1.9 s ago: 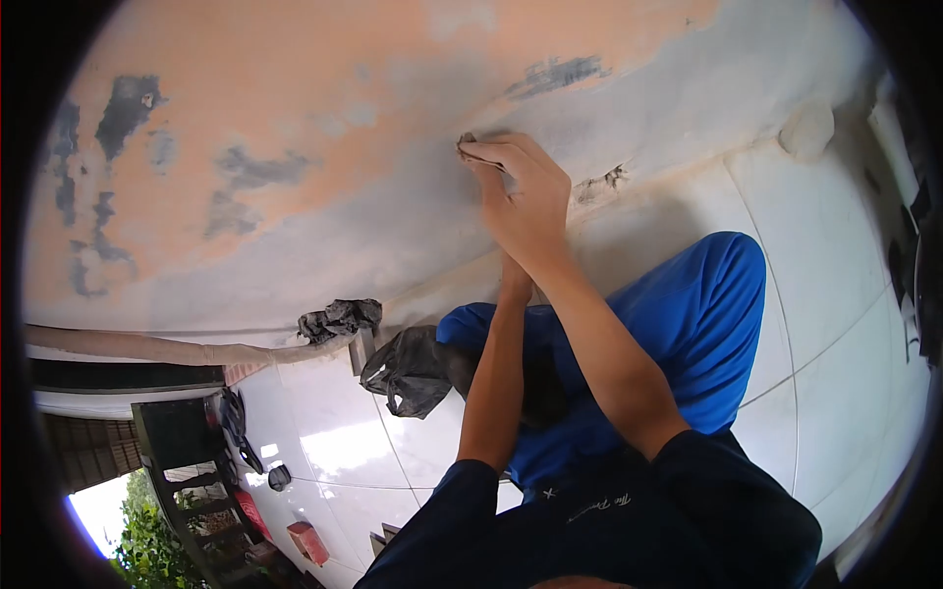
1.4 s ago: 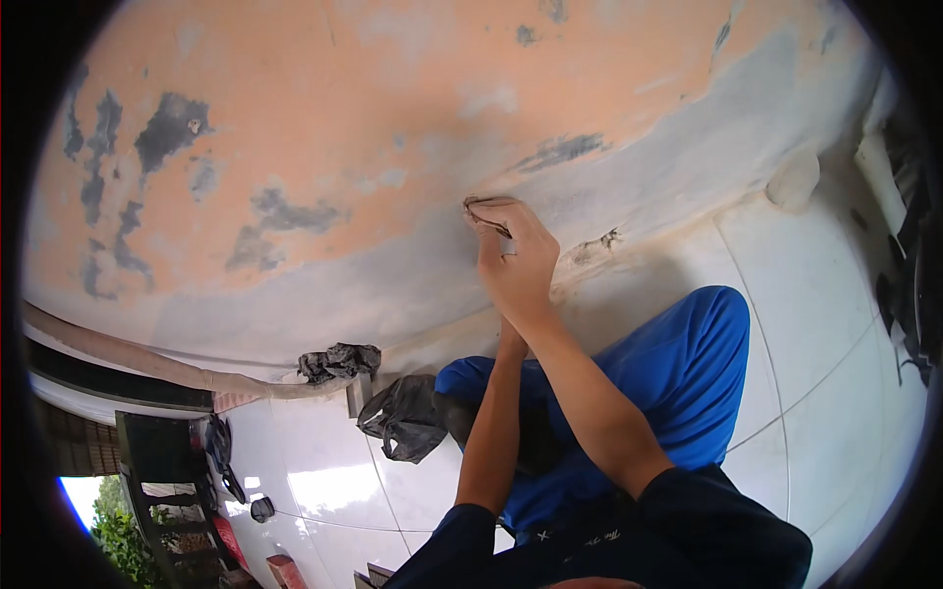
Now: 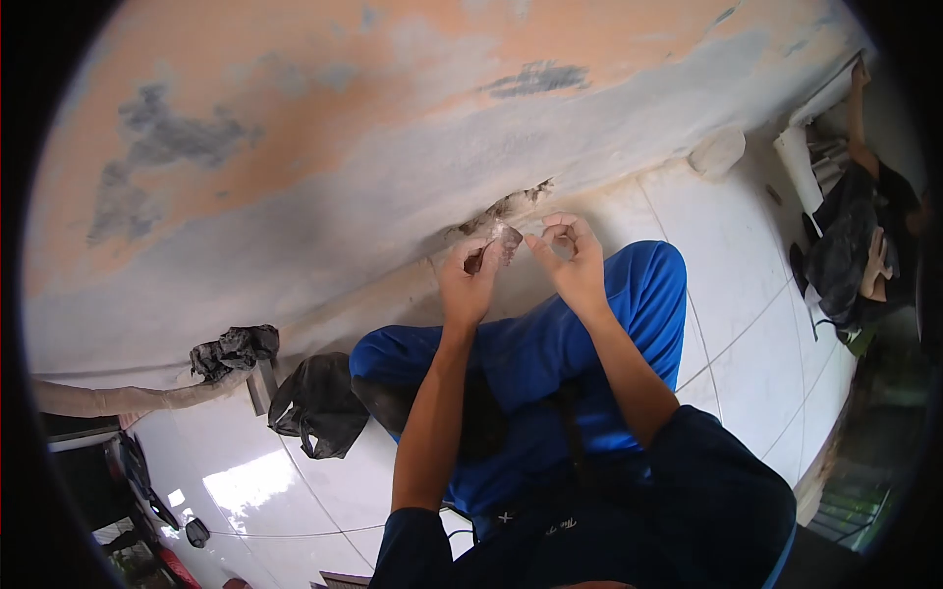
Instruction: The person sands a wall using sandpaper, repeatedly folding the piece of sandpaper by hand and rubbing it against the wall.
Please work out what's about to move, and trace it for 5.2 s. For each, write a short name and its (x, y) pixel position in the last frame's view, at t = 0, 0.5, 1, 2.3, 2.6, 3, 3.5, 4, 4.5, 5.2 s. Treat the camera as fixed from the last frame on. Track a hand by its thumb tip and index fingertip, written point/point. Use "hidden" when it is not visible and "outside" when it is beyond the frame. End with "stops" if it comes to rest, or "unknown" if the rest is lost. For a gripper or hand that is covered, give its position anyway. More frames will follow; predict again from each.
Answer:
small folded piece of sandpaper: (505, 239) (509, 245) (505, 247) (489, 263) (493, 258) stops
left hand: (501, 248)/(496, 243) (508, 256)/(505, 249) (508, 259)/(505, 252) (491, 258)/(497, 256) (483, 261)/(489, 251) (484, 261)/(480, 255) (483, 260)/(473, 250) (502, 272)/(479, 240) (491, 274)/(476, 245) (487, 264)/(484, 255)
right hand: (534, 241)/(545, 222) (521, 266)/(540, 221) (520, 265)/(542, 215) (512, 267)/(508, 264) (515, 267)/(514, 258) (518, 263)/(519, 255) (512, 262)/(505, 249) (516, 261)/(510, 262) (517, 263)/(510, 260) (509, 267)/(505, 263)

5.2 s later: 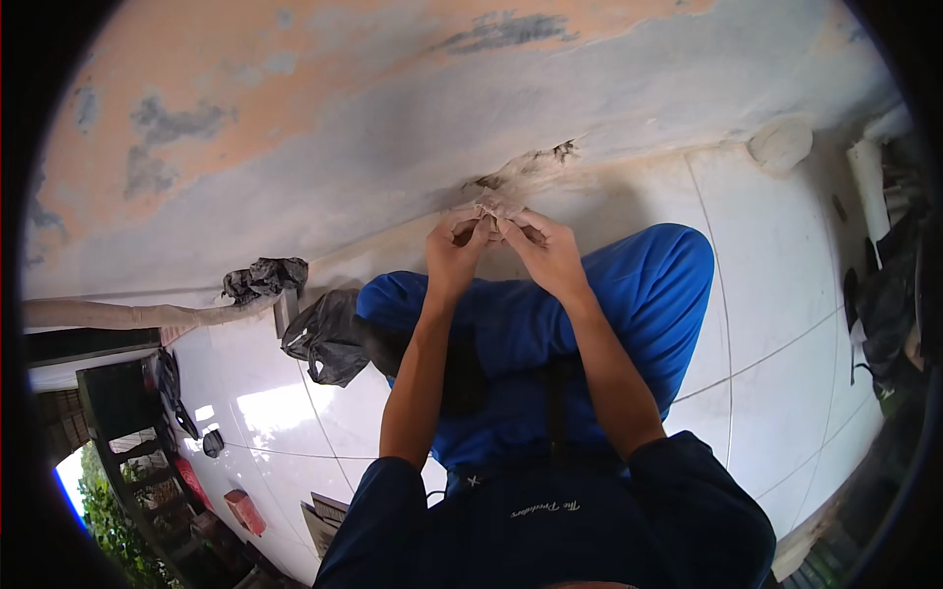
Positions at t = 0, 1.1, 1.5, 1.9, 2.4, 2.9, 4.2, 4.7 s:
small folded piece of sandpaper: (494, 211) (484, 213) (493, 214) (506, 230) (533, 246) (550, 287) (487, 141) (436, 140)
left hand: (487, 221)/(489, 211) (476, 224)/(474, 189) (485, 215)/(484, 195) (490, 227)/(496, 214) (513, 244)/(528, 243) (527, 283)/(536, 254) (476, 138)/(468, 117) (417, 143)/(408, 130)
right hand: (506, 226)/(505, 222) (507, 218)/(503, 194) (511, 206)/(510, 195) (529, 223)/(528, 220) (554, 256)/(548, 259) (577, 274)/(566, 256) (600, 241)/(609, 216) (553, 247)/(557, 234)

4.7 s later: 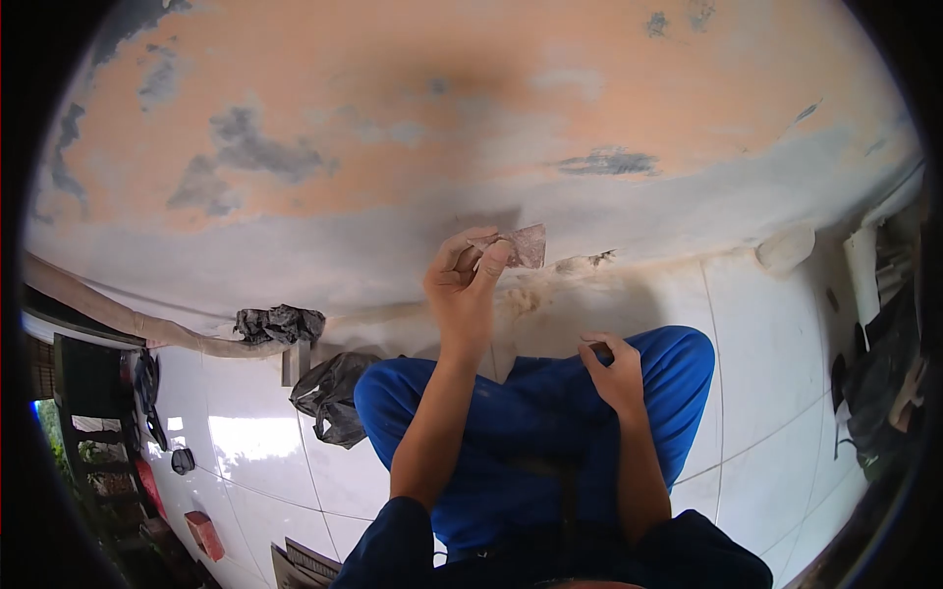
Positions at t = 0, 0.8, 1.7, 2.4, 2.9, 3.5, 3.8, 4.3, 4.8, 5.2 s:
small folded piece of sandpaper: (520, 246) (534, 279) (523, 210) (552, 224) (473, 221) (469, 217) (465, 216) (489, 214) (522, 207) (525, 207)
left hand: (503, 246)/(492, 229) (518, 266)/(520, 249) (559, 348)/(547, 324) (556, 351)/(552, 328) (548, 354)/(539, 327) (552, 352)/(536, 327) (560, 358)/(542, 319) (562, 354)/(540, 318) (559, 355)/(555, 337) (560, 359)/(550, 338)
right hand: (587, 348)/(591, 336) (526, 292)/(540, 262) (511, 209)/(524, 187) (529, 223)/(539, 203) (478, 224)/(482, 207) (465, 227)/(463, 209) (464, 232)/(460, 211) (492, 220)/(491, 203) (520, 221)/(516, 198) (519, 223)/(523, 201)

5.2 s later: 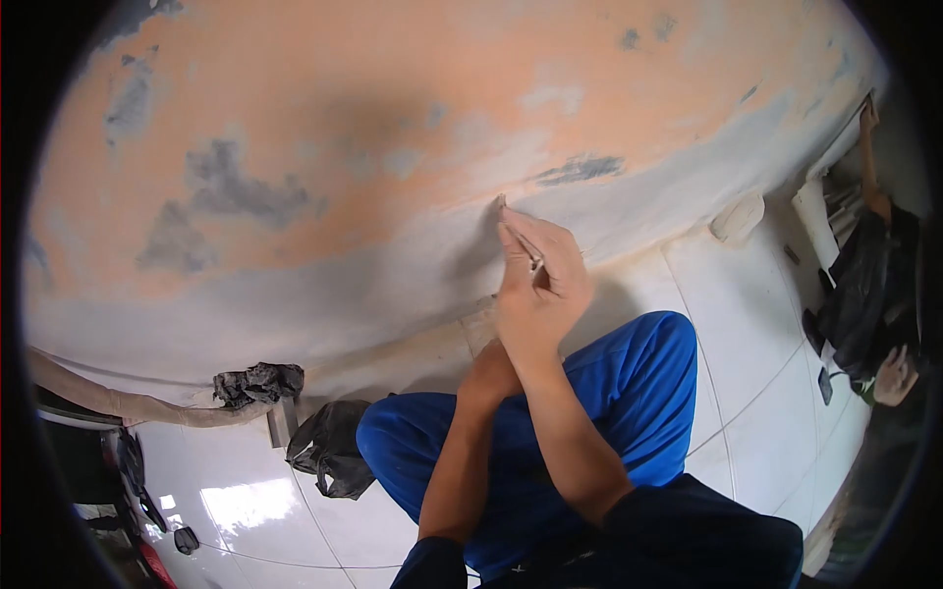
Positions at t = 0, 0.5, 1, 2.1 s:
small folded piece of sandpaper: (511, 222) (459, 238) (467, 232) (515, 226)
right hand: (505, 239)/(510, 216) (470, 245)/(467, 227) (465, 239)/(462, 222) (492, 212)/(515, 206)

